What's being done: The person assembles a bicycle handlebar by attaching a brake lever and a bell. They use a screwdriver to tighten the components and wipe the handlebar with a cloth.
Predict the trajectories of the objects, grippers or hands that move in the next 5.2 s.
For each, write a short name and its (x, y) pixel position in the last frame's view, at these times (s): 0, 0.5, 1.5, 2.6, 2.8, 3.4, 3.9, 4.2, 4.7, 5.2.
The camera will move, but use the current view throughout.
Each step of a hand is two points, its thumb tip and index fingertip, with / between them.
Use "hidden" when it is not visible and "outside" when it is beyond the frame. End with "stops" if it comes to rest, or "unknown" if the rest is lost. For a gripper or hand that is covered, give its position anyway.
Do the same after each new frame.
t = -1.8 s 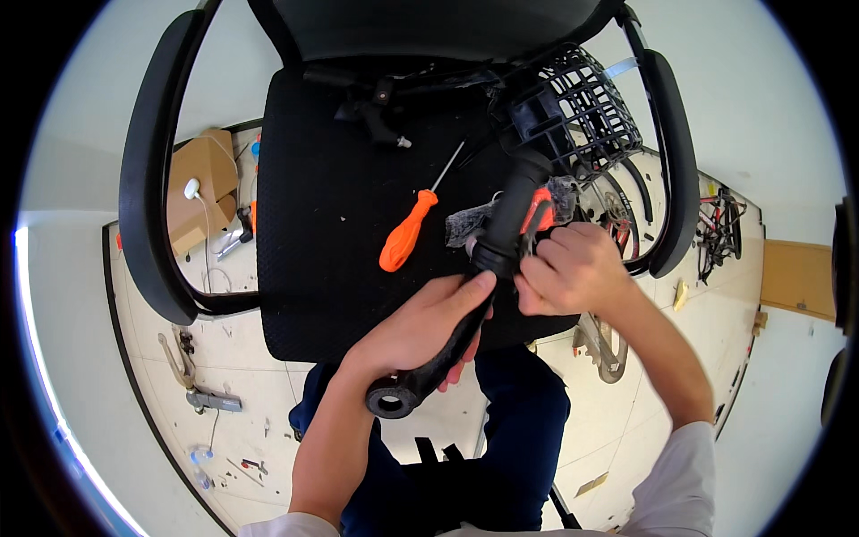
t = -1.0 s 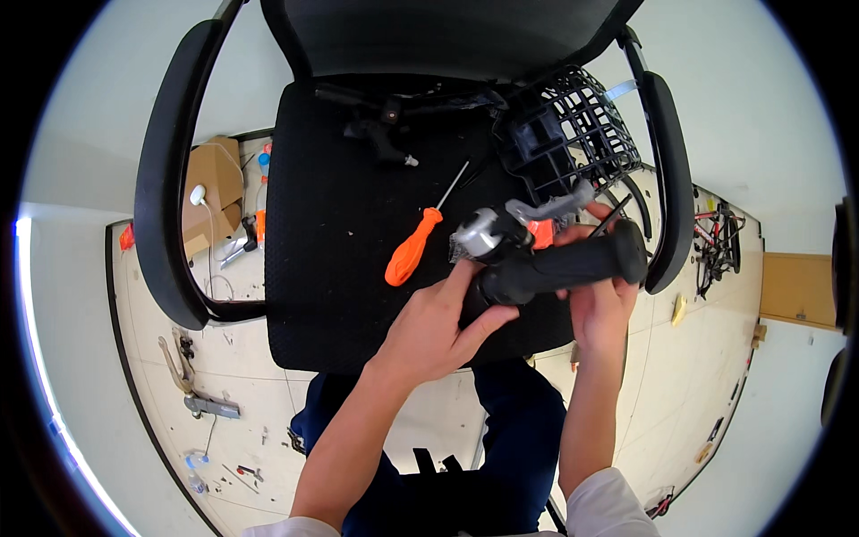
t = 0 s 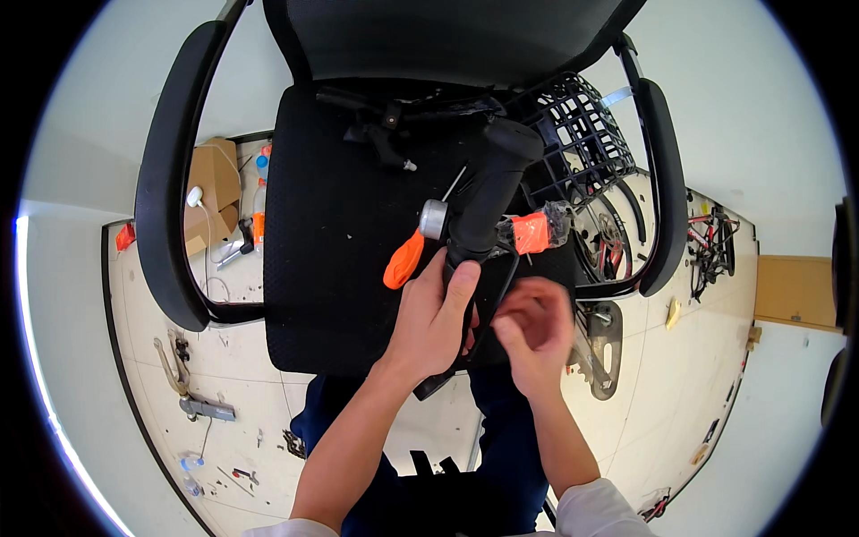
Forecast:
black handlebar with brake lever and bell: (470, 252) (456, 252) (469, 260) (483, 272) (482, 267) (456, 263) (464, 260) (446, 261) (424, 253) (406, 244)
large black hex key: (499, 298) (505, 276) (548, 212) (570, 245) (553, 241) (560, 230) (510, 273) (456, 295) (421, 231) (412, 264)
left hand: (470, 262)/(478, 264) (451, 251)/(461, 285) (473, 265)/(461, 301) (489, 289)/(474, 296) (485, 286)/(467, 278) (475, 270)/(469, 277) (484, 279)/(462, 276) (462, 291)/(442, 282) (432, 242)/(441, 261) (427, 244)/(406, 253)
right hand: (492, 322)/(505, 294) (493, 301)/(496, 294) (537, 220)/(540, 184) (585, 221)/(573, 190) (586, 218)/(556, 221) (541, 242)/(518, 247) (488, 278)/(490, 268) (459, 292)/(461, 277) (455, 274)/(466, 265) (445, 275)/(453, 266)

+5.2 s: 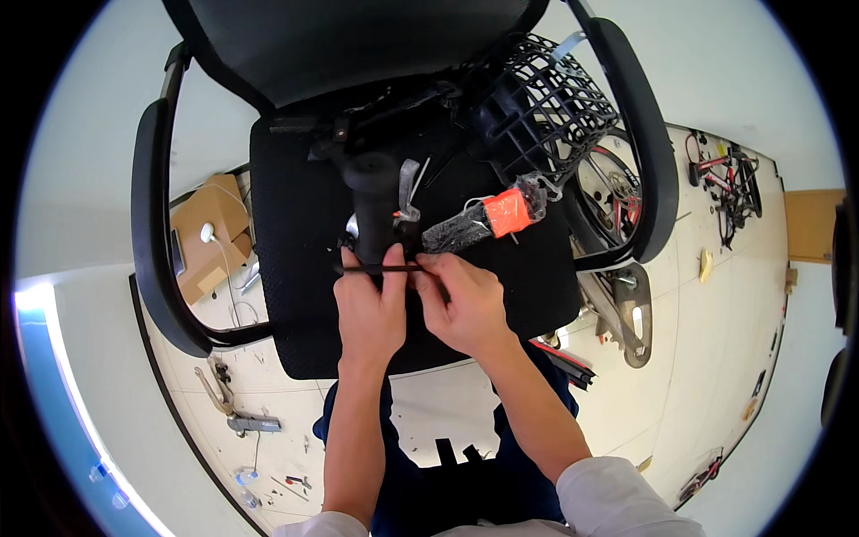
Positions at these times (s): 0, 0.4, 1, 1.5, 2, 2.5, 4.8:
black handlebar with brake lever and bell: (378, 248) (378, 258) (435, 305) (438, 322) (438, 330) (435, 316) (370, 298)
large black hex key: (383, 268) (405, 305) hidden hidden hidden hidden (413, 310)
left hand: (395, 246)/(383, 256) (388, 269)/(371, 248) (440, 374)/(398, 310) (456, 321)/(434, 300) (456, 311)/(424, 308) (444, 294)/(410, 297) (372, 275)/(345, 256)
right hand: (418, 273)/(423, 264) (423, 290)/(414, 257) (449, 277)/(433, 282) (451, 281)/(443, 298) (458, 292)/(432, 284) (446, 275)/(424, 282) (402, 278)/(401, 281)

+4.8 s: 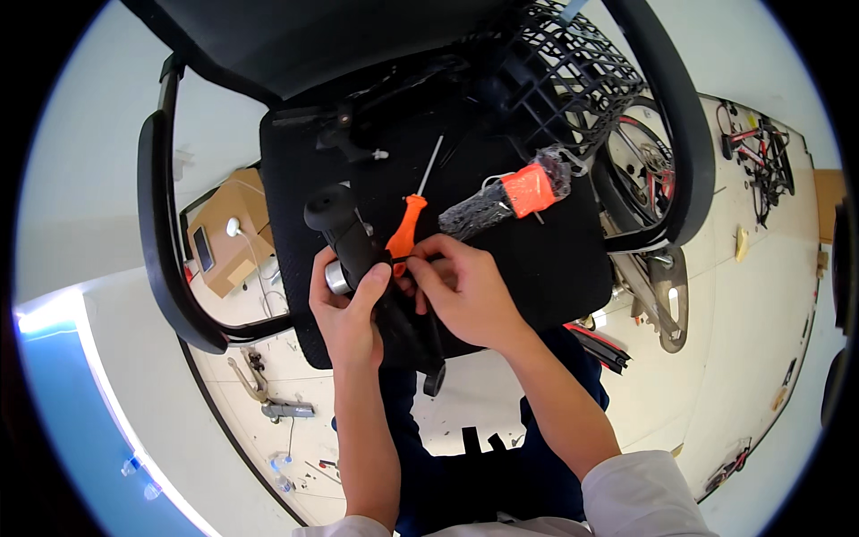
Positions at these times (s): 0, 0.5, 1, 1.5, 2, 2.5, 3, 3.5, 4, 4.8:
black handlebar with brake lever and bell: (380, 289) (365, 288) (374, 289) (377, 288) (377, 288) (373, 296) (392, 304) outside outside outside
large black hex key: (427, 298) (425, 312) (427, 321) (431, 316) (409, 276) (434, 328) (476, 366) outside hidden hidden
left hand: (380, 264)/(353, 246) (372, 267)/(346, 252) (372, 255)/(353, 255) (374, 259)/(358, 246) (370, 264)/(353, 246) (362, 259)/(353, 256) (417, 295)/(364, 273) outside outside outside
right hand: (413, 266)/(413, 268) (407, 270)/(408, 270) (406, 273)/(411, 274) (412, 266)/(412, 269) (411, 278)/(414, 270) (402, 276)/(400, 274) (432, 283)/(418, 302) outside unknown

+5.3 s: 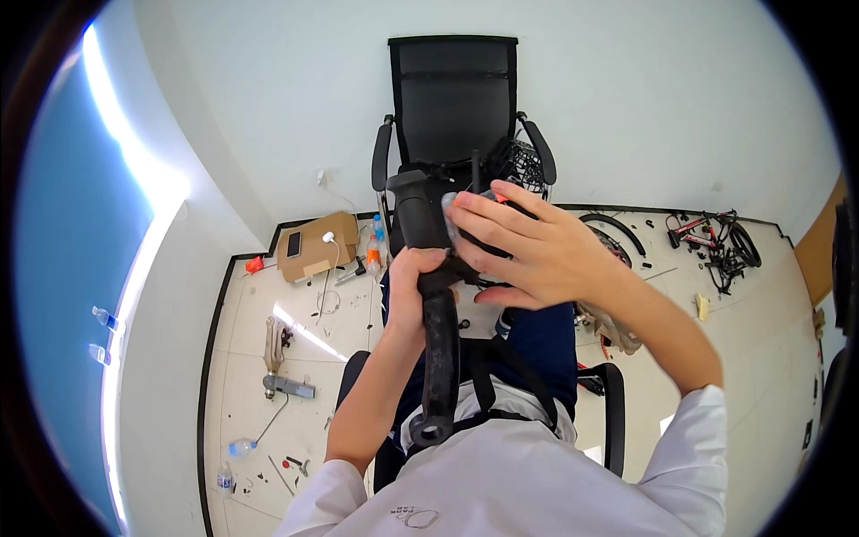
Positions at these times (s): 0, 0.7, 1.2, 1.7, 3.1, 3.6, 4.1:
black handlebar with brake lever and bell: (438, 293) (439, 306) (448, 313) (460, 323) (445, 206) (444, 212) (451, 213)
large black hex key: (475, 181) hidden hidden hidden (432, 192) stops
left hand: (430, 255)/(446, 255) (426, 267)/(446, 270) (448, 259)/(477, 277) (482, 307)/(501, 294) (448, 216)/(432, 196) (450, 215)/(440, 215) (454, 218)/(446, 213)
right hand: (487, 282)/(480, 249) (482, 278)/(495, 261) (498, 313)/(499, 301) (508, 324)/(506, 312) (477, 197)/(474, 191) (482, 179)/(480, 176) (481, 207)/(481, 199)

